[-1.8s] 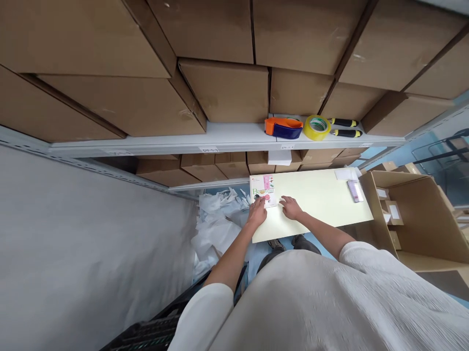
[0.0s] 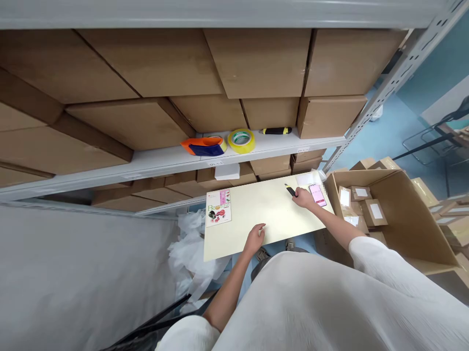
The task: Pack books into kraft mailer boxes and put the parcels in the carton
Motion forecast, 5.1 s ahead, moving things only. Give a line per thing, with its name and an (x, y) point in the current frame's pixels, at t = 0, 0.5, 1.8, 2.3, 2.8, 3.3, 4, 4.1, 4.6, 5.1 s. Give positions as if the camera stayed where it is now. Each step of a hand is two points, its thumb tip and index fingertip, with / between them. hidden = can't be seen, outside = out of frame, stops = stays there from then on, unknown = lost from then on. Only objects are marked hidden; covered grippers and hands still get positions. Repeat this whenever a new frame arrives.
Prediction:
black and yellow utility knife: (292, 191) (300, 195) (301, 202) stops
orange and blue tape dispenser: (204, 146) (204, 146) (205, 148) (205, 153) (253, 189) (284, 198) (288, 197) stops
left hand: (262, 229)/(266, 225) (266, 235)/(269, 230) (221, 240)/(225, 234) (220, 241)/(225, 235) (235, 239)/(241, 234) (241, 244)/(247, 239) (249, 241)/(254, 236) (249, 240)/(254, 235) (239, 242)/(242, 235) (208, 287)/(208, 276)
right hand: (296, 197)/(296, 195) (301, 201)/(302, 198) (213, 152)/(211, 145) (213, 159)/(212, 155) (260, 198)/(260, 193) (289, 206)/(290, 205) (287, 207)/(287, 203) (286, 205)/(288, 202) (273, 203)/(275, 202) (231, 234)/(234, 233)

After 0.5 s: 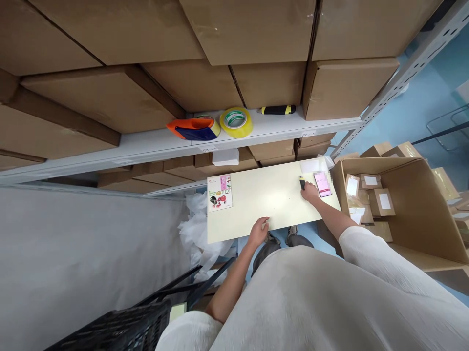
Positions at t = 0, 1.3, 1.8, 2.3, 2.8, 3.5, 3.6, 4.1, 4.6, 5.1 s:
orange and blue tape dispenser: (194, 129) (195, 131) (195, 137) (251, 178) (286, 187) (290, 185) (290, 185) (294, 187) stops
left hand: (266, 223)/(270, 219) (220, 227)/(225, 221) (220, 228)/(225, 223) (234, 226)/(240, 222) (241, 231)/(247, 226) (249, 229)/(254, 224) (249, 228)/(254, 223) (238, 230)/(241, 223) (209, 269)/(209, 259) (187, 285)/(185, 276)
right hand: (304, 190)/(305, 187) (203, 137)/(201, 128) (203, 145)/(203, 140) (258, 189)/(259, 183) (290, 196)/(291, 194) (288, 197)/(289, 192) (287, 195)/(290, 192) (273, 192)/(276, 191) (230, 222)/(233, 221) (195, 244)/(198, 243)

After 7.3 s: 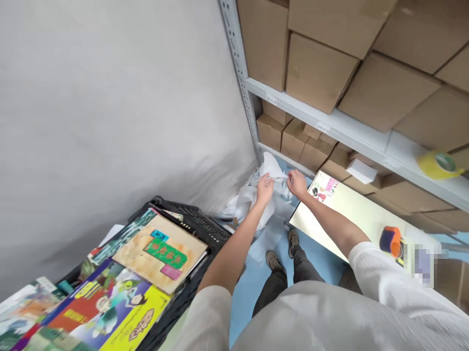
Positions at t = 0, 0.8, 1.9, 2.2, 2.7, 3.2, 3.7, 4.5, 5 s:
translucent white foam wrap sheet: (274, 200) (333, 211) (326, 218) stops
right hand: (289, 179)/(286, 177) (345, 235)/(337, 228) (336, 236)/(342, 225) (338, 238)/(342, 228) (336, 234)/(342, 224) (330, 209)/(330, 204) (326, 202)/(327, 200) (329, 200)/(329, 199) (335, 199)/(335, 200)

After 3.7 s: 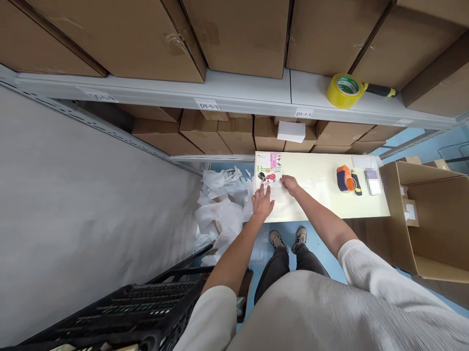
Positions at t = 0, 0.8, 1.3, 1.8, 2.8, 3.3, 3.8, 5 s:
small illustrated paperback book: (269, 170) (272, 167) (277, 168) (295, 184) (301, 191) (301, 191) (300, 186) (318, 188)
translucent white foam wrap sheet: (286, 196) (286, 196) (286, 196) (286, 196) (301, 195) (299, 194) (293, 191) (301, 192)
left hand: (273, 200)/(269, 186) (271, 207)/(270, 194) (274, 204)/(270, 192) (275, 195)/(272, 182) (292, 206)/(288, 192) (292, 206)/(289, 192) (299, 204)/(306, 192) (315, 192)/(319, 188)
right hand: (279, 179)/(280, 177) (281, 176)/(281, 175) (283, 174)/(285, 173) (305, 193)/(303, 192) (320, 196)/(319, 191) (313, 197)/(309, 191) (307, 200)/(302, 199) (321, 189)/(321, 186)

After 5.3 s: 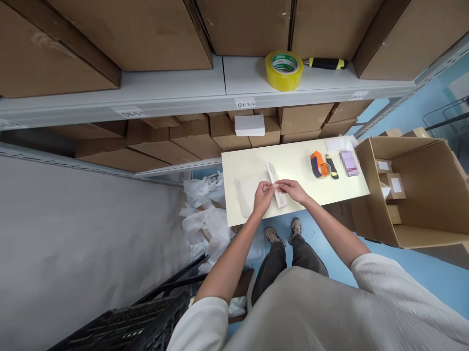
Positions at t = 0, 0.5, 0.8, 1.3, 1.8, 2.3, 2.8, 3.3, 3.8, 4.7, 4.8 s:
small illustrated paperback book: (276, 184) (267, 190) (267, 191) (281, 183) (287, 181) stops
black and yellow utility knife: (332, 167) (332, 167) (332, 167) (332, 167) (332, 167) (332, 167) (329, 165) (338, 158) (281, 178) (256, 189) (257, 191)
translucent white foam wrap sheet: (267, 188) (263, 192) (263, 193) (276, 186) (281, 182) (276, 184) stops
left hand: (273, 185)/(271, 186) (256, 197)/(257, 196) (256, 199)/(253, 194) (270, 194)/(270, 188) (277, 194)/(280, 188) (279, 193)/(282, 187) (288, 193)/(291, 187) (272, 190)/(275, 183) (258, 200)/(260, 188) (251, 201)/(249, 190) (246, 201)/(245, 189)
right hand: (280, 185)/(275, 184) (282, 190)/(280, 187) (282, 190)/(280, 187) (294, 184)/(293, 183) (300, 182)/(299, 180) (316, 178)/(314, 175) (330, 174)/(330, 170) (340, 164)/(337, 159) (283, 182)/(283, 184) (259, 194)/(261, 194) (261, 197)/(263, 197)

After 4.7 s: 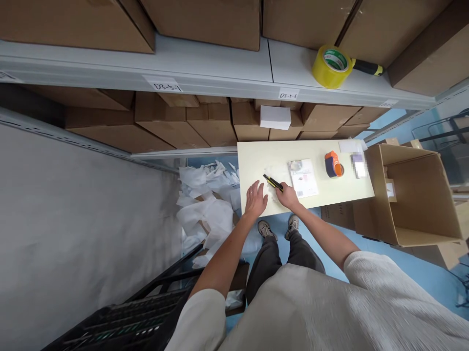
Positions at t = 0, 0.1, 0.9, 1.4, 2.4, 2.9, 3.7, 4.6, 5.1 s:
black and yellow utility knife: (273, 182) (275, 184) (282, 203) (290, 203) (362, 136) (363, 84) (369, 82) stops
right hand: (277, 188)/(278, 188) (278, 190)/(279, 191) (286, 208)/(286, 207) (295, 206)/(296, 209) (369, 144)/(356, 143) (370, 93)/(365, 86) (330, 144)/(322, 141) (304, 190)/(303, 180) (298, 187)/(299, 177)

